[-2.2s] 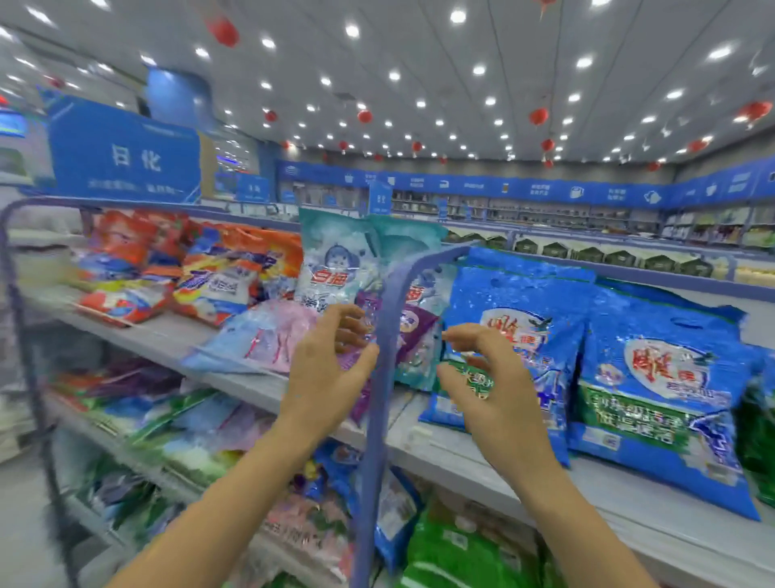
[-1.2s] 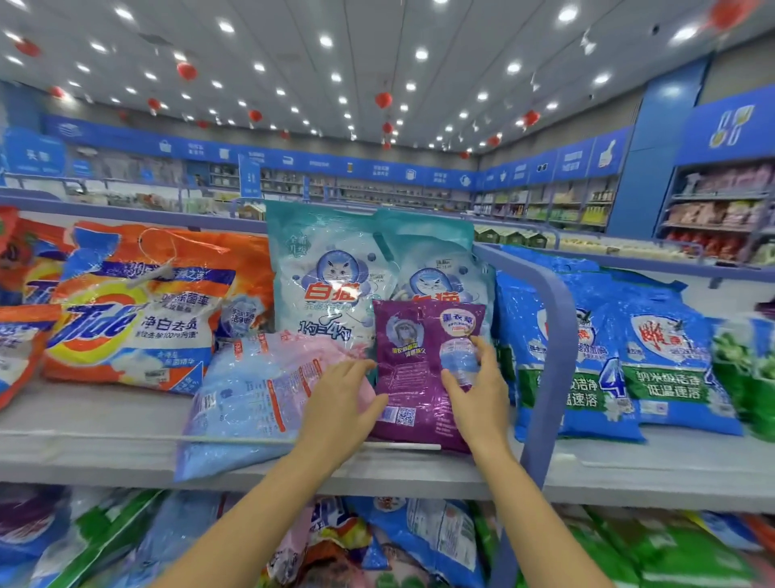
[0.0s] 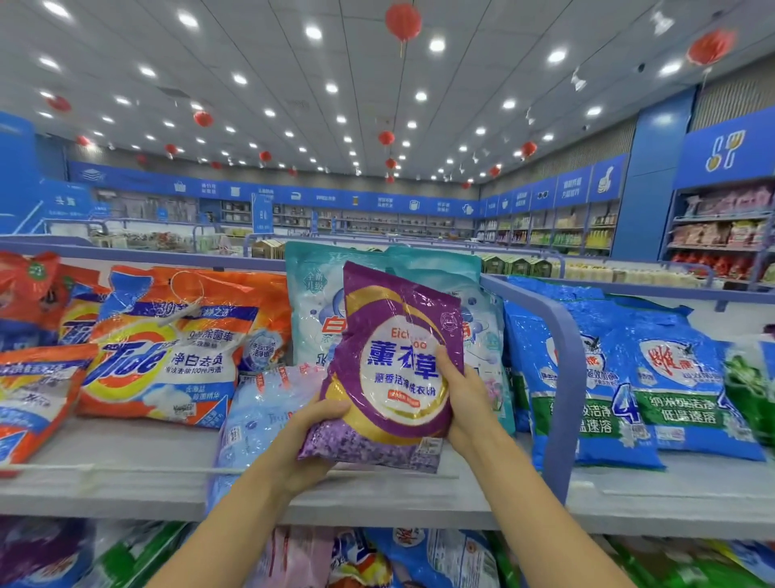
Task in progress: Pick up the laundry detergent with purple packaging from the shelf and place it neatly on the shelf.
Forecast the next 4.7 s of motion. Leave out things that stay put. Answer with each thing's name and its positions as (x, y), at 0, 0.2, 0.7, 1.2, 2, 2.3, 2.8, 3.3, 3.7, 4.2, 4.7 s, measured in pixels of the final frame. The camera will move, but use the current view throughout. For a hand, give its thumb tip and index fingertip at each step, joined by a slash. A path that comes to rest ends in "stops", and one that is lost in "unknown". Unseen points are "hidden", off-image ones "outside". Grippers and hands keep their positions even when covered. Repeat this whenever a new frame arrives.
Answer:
purple lavender detergent bag: (394, 370) (389, 360) (375, 365) (396, 375) (337, 347) (380, 340) (595, 336) outside outside outside outside
left hand: (358, 435)/(369, 386) (372, 407)/(354, 365) (355, 391)/(344, 371) (368, 396)/(356, 374) (314, 372)/(304, 364) (357, 368)/(352, 360) (579, 377)/(569, 365) outside outside outside outside
right hand: (433, 346)/(421, 349) (416, 336)/(417, 334) (402, 284)/(427, 251) (347, 268)/(356, 265) (401, 355)/(392, 392) (445, 353)/(420, 367) (712, 377)/(637, 394) outside outside outside outside

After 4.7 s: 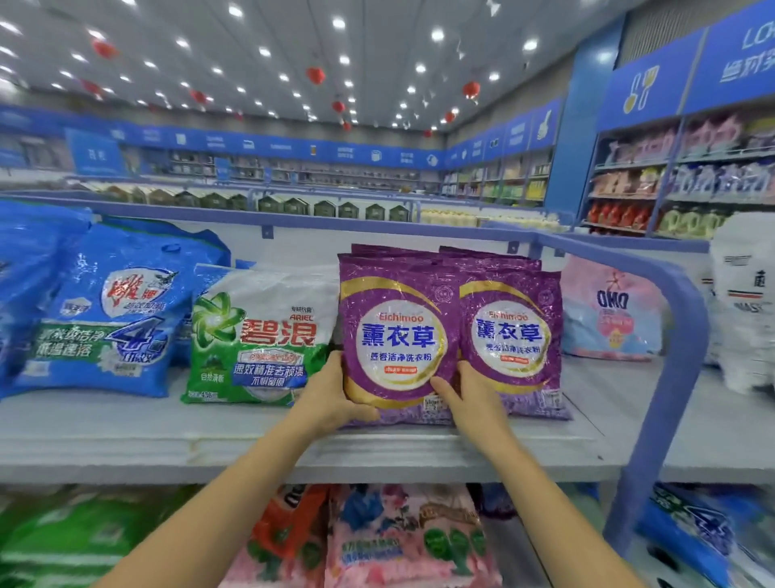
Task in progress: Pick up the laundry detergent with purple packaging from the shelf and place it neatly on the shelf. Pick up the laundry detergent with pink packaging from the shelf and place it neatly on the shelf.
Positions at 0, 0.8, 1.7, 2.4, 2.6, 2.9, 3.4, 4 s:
purple lavender detergent bag: (397, 339) (409, 350) hidden hidden hidden hidden hidden hidden
left hand: (382, 416)/(360, 360) (264, 384)/(236, 349) outside outside outside outside outside outside
right hand: (433, 374)/(444, 379) (336, 344)/(336, 336) outside outside outside outside outside outside

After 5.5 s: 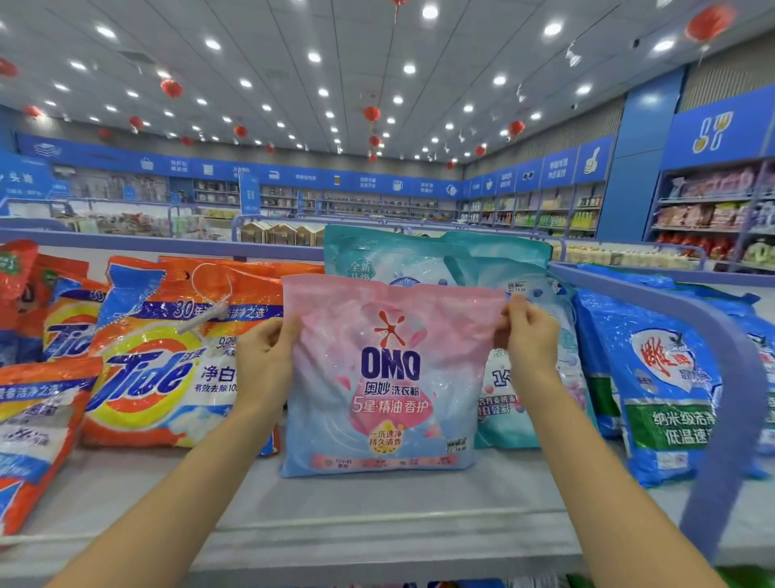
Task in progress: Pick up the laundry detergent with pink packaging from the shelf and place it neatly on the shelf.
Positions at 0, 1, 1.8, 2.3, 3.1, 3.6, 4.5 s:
pink and light blue OMO detergent bag: (387, 376) (372, 382) (383, 386) (404, 342) outside hidden outside
left hand: (295, 308)/(294, 348) (319, 373)/(317, 348) (338, 400)/(336, 405) (343, 367)/(340, 367) outside outside outside
right hand: (515, 285)/(490, 317) (450, 380)/(450, 381) (452, 382)/(434, 392) (486, 349)/(463, 364) outside unknown

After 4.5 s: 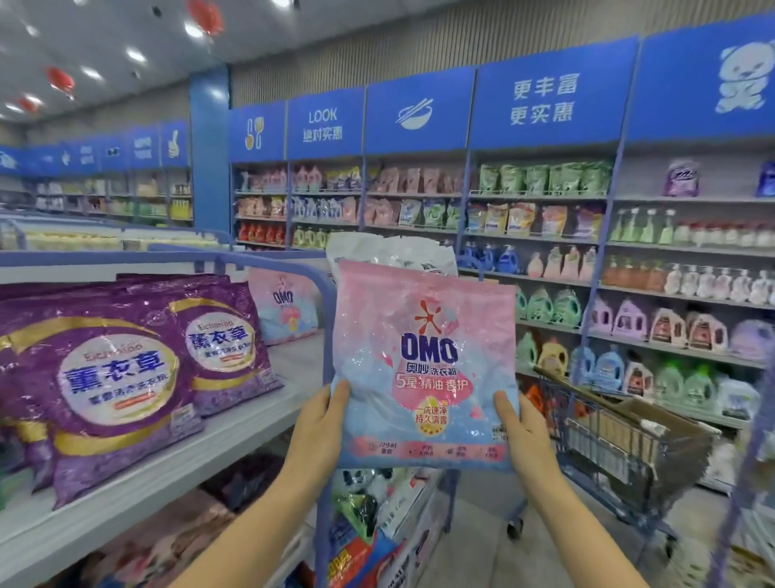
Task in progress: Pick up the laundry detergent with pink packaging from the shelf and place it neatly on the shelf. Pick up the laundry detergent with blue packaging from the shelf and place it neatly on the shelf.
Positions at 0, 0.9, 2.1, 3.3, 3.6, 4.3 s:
pink and light blue OMO detergent bag: (426, 367) (383, 295) (293, 307) (319, 313) stops
blue Diao detergent bag: hidden (359, 412) (359, 412) (359, 412) (355, 417) (385, 447)
left hand: (350, 373)/(367, 395) (349, 306)/(360, 319) (269, 321)/(273, 328) (377, 422)/(369, 416) (370, 441)/(362, 436) (371, 450)/(352, 463)
right hand: (495, 388)/(483, 383) (413, 304)/(407, 301) (320, 312)/(317, 311) (374, 413)/(376, 416) (357, 410)/(362, 423) (396, 436)/(389, 437)

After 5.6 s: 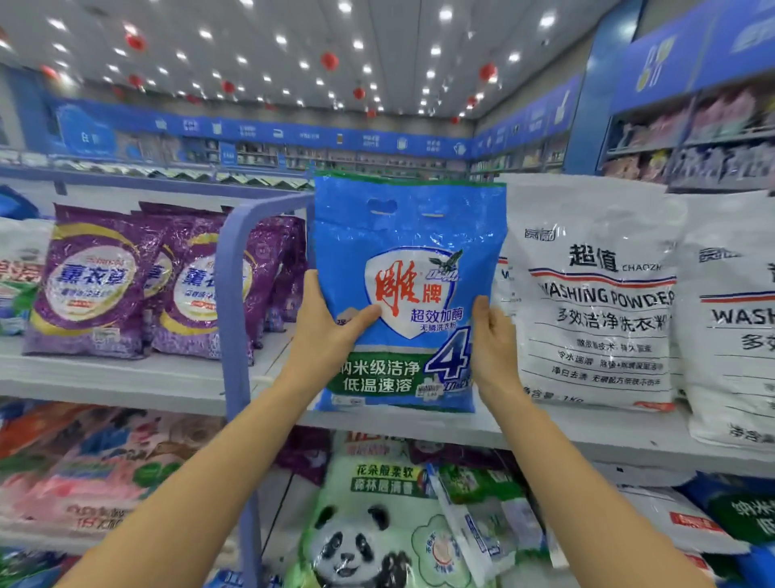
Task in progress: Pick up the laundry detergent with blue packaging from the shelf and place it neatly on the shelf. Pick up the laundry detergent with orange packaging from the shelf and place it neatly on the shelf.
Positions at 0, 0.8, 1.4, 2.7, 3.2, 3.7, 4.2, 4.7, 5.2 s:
blue Diao detergent bag: (406, 293) (405, 302) (395, 301) outside outside outside outside outside outside
left hand: (376, 304)/(351, 274) (380, 375)/(371, 334) (359, 361)/(346, 339) outside outside outside outside outside outside
right hand: (477, 295)/(461, 328) (470, 240)/(467, 248) (437, 350)/(434, 350) outside outside outside outside outside outside

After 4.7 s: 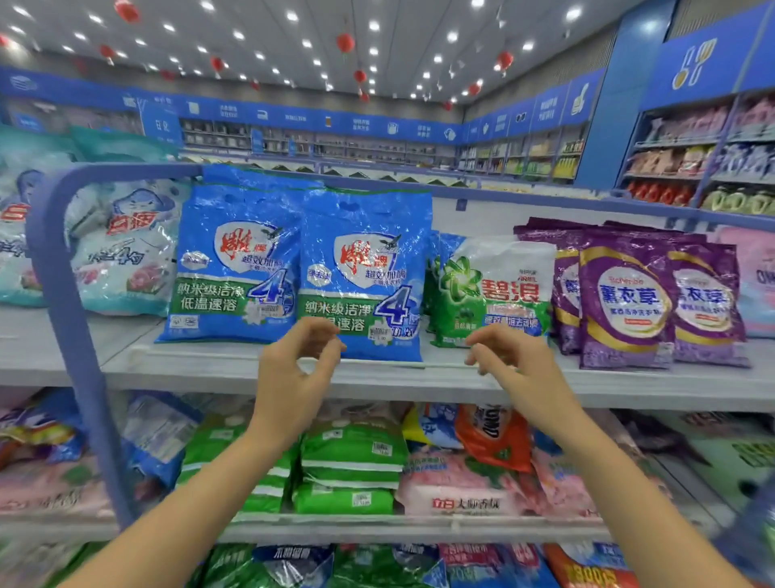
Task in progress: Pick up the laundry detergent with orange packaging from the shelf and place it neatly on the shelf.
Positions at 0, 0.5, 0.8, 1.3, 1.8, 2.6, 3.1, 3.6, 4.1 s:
orange OMO detergent bag: (478, 433) (478, 433) (478, 433) (500, 429) (507, 442) (535, 486) (535, 489) (531, 531) (534, 459)
left hand: (341, 337)/(339, 334) (384, 466)/(359, 456) (383, 462)/(358, 437) (380, 466)/(358, 434) (380, 467)/(357, 436) (381, 467)/(358, 436) (381, 469)/(357, 440) (451, 501)/(439, 498) (503, 532)/(453, 442)
right hand: (470, 348)/(463, 349) (477, 466)/(479, 450) (457, 446)/(466, 426) (510, 452)/(507, 443) (518, 463)/(507, 477) (521, 497)/(520, 503) (518, 499)/(532, 504) (584, 583)/(556, 531) (591, 512)/(575, 456)

